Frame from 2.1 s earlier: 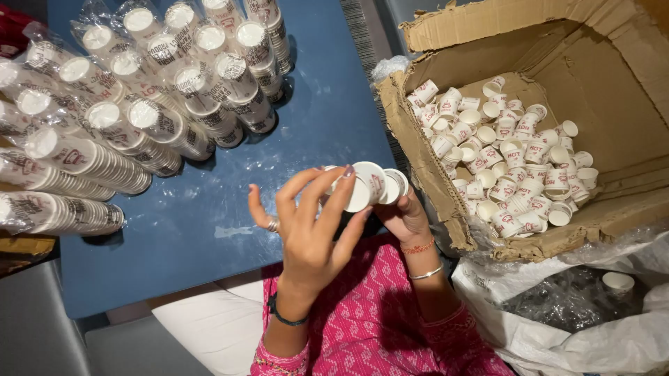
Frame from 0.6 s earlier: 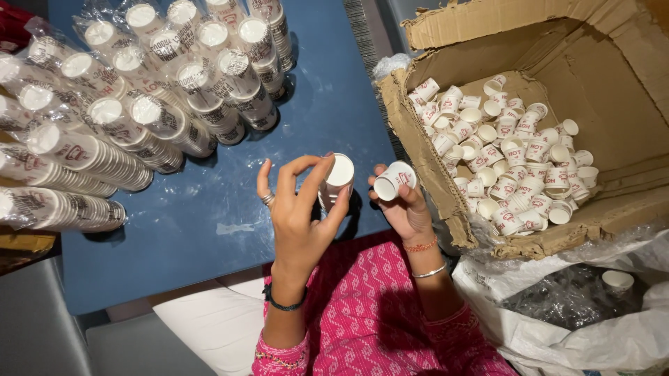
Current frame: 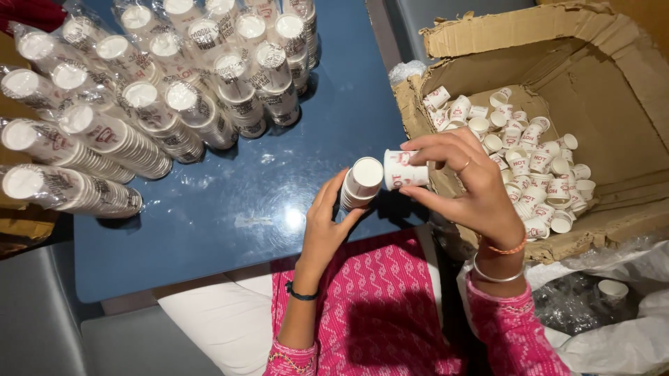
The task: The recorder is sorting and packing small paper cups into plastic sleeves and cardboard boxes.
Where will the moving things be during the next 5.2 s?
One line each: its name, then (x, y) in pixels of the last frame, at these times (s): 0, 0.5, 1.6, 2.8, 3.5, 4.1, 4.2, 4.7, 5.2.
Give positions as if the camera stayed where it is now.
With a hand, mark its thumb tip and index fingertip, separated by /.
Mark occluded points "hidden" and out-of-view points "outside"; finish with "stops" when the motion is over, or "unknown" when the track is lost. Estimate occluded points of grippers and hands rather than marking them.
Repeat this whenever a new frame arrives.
tall stack of white paper cups: (360, 185) (366, 187) (348, 182) (355, 188) (355, 188) (354, 194) (358, 191) (351, 172) (331, 175)
few nested white paper cups: (406, 169) (375, 176) hidden hidden hidden hidden hidden hidden hidden
clear plastic sleeve: hidden hidden hidden (374, 299) (390, 159) (365, 196) (364, 189) (357, 157) (329, 170)
left hand: (364, 208)/(345, 169) (370, 212)/(355, 173) (351, 212)/(338, 185) (368, 261)/(367, 255) (334, 186)/(336, 197) (332, 206)/(329, 215) (331, 205)/(327, 211) (333, 200)/(327, 209) (341, 205)/(339, 217)
right hand: (407, 184)/(426, 145) (380, 205)/(357, 152) (603, 277)/(597, 273) (393, 255)/(387, 253) (396, 180)/(375, 162) (370, 204)/(365, 194) (366, 201)/(363, 193) (350, 224)/(370, 173) (357, 194)/(363, 185)

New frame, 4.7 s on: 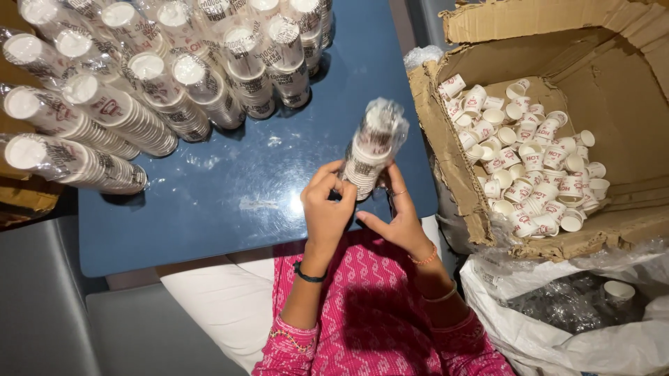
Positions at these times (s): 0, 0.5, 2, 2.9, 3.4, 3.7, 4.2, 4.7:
tall stack of white paper cups: (370, 155) (349, 157) (347, 138) (354, 148) (347, 153) (354, 150) (232, 190) (129, 182)
clear plastic sleeve: (375, 141) (345, 153) (348, 141) (354, 147) (348, 153) (355, 148) (235, 188) (130, 181)
left hand: (348, 183)/(342, 192) (357, 188)/(354, 200) (347, 184)/(335, 160) (367, 202)/(348, 176) (357, 198)/(342, 182) (369, 203)/(319, 155) (256, 211)/(205, 197) (170, 205)/(141, 223)
right hand: (363, 208)/(387, 157) (371, 179)/(378, 170) (376, 188)/(369, 183) (373, 179)/(379, 176) (368, 187)/(376, 186) (374, 193)/(379, 189) (351, 200)/(348, 191) (348, 203)/(344, 198)

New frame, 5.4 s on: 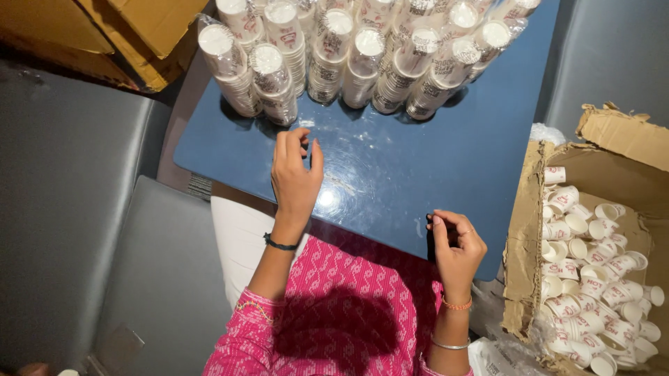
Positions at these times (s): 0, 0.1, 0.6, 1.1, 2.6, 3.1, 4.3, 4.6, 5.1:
left hand: (314, 142)/(306, 133) (338, 153)/(331, 143) (450, 223)/(456, 208) (459, 232)/(461, 214) (446, 211)/(446, 203) (447, 217)/(449, 207) stops
right hand: (439, 216)/(438, 211) (441, 215)/(440, 212) (457, 220)/(461, 214) (614, 238)/(631, 227) (554, 238)/(546, 242) (546, 287)/(528, 273) (533, 253)/(528, 247) (552, 269)/(548, 262) (538, 258)/(544, 253)

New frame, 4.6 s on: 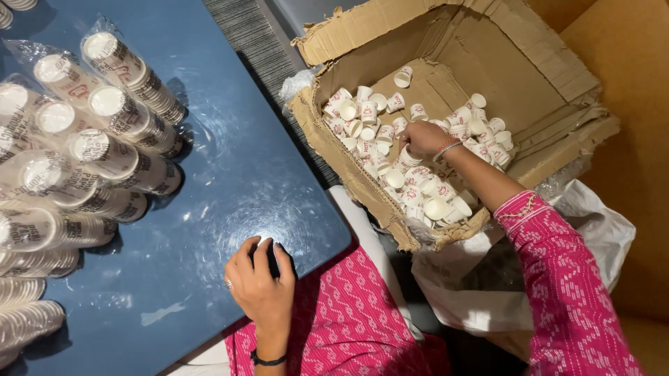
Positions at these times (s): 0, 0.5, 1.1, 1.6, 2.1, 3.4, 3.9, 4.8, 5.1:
short stack of white paper cups: (411, 155) (400, 156) (389, 152) (394, 130) (397, 127) (309, 219) (295, 242) (306, 233) (297, 248)
left hand: (275, 247)/(267, 241) (275, 247)/(267, 241) (274, 246)/(266, 241) (273, 247)/(264, 241) (273, 247)/(268, 243) (257, 262)/(228, 249) (282, 271)/(252, 254) (263, 277)/(229, 262) (293, 278)/(259, 254)
right hand: (412, 150)/(405, 148) (397, 153)/(397, 146) (396, 149)/(392, 144) (395, 126)/(406, 123) (409, 129)/(386, 118) (304, 215)/(306, 205) (298, 230)/(298, 220) stops

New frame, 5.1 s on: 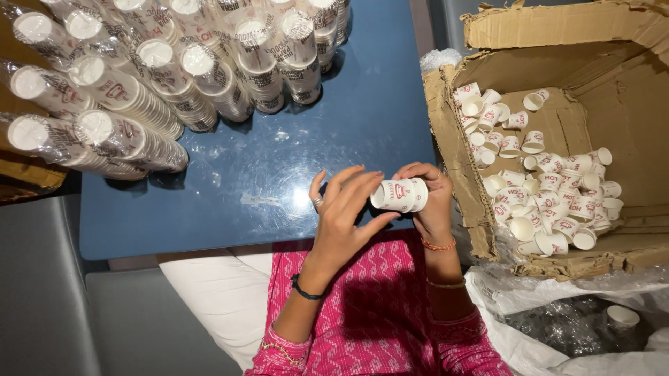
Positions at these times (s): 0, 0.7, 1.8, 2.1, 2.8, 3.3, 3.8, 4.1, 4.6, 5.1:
short stack of white paper cups: (400, 195) (404, 185) (410, 167) (400, 162) (366, 180) (362, 182) (350, 182) stops
left hand: (397, 216)/(382, 180) (359, 192)/(360, 166) (352, 194)/(343, 167) (354, 196)/(352, 160) (366, 205)/(339, 156) (367, 203)/(341, 156) (370, 195)/(349, 151) (375, 195)/(356, 149) (375, 194)/(360, 156) (376, 196)/(366, 161)
right hand: (398, 185)/(403, 176) (400, 181)/(408, 171) (415, 170)/(427, 172) (403, 178)/(417, 168) (392, 185)/(393, 171) (400, 189)/(386, 173) (522, 188)/(530, 155) (529, 231)/(530, 178) (531, 232)/(504, 180) (520, 217)/(503, 190)

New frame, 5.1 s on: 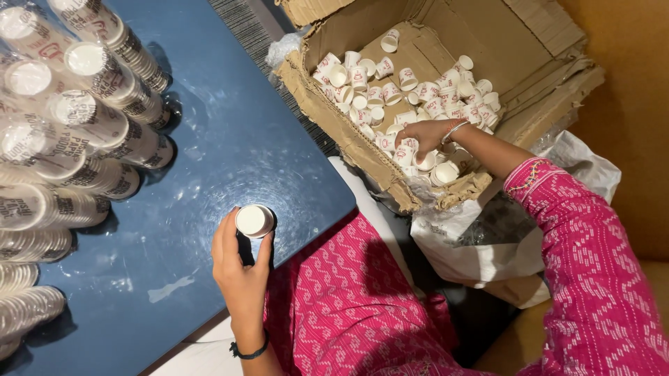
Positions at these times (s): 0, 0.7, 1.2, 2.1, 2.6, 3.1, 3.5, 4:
bunch of white paper cups with red print: (410, 149) (415, 144) (396, 136) (303, 224) (299, 228) (288, 230) (296, 220) (291, 225)
left hand: (268, 234)/(236, 211) (267, 236)/(234, 213) (264, 247)/(211, 225) (280, 246)/(249, 224) (309, 242)/(273, 222) (290, 244)/(255, 226) (253, 246)/(200, 242) (290, 266)/(214, 238)
right hand: (422, 164)/(398, 147) (420, 148)/(405, 141) (387, 134)/(382, 118) (291, 210)/(310, 203) (294, 209)/(312, 205) (294, 227)/(302, 209) (301, 220)/(307, 207) (300, 223)/(302, 210)

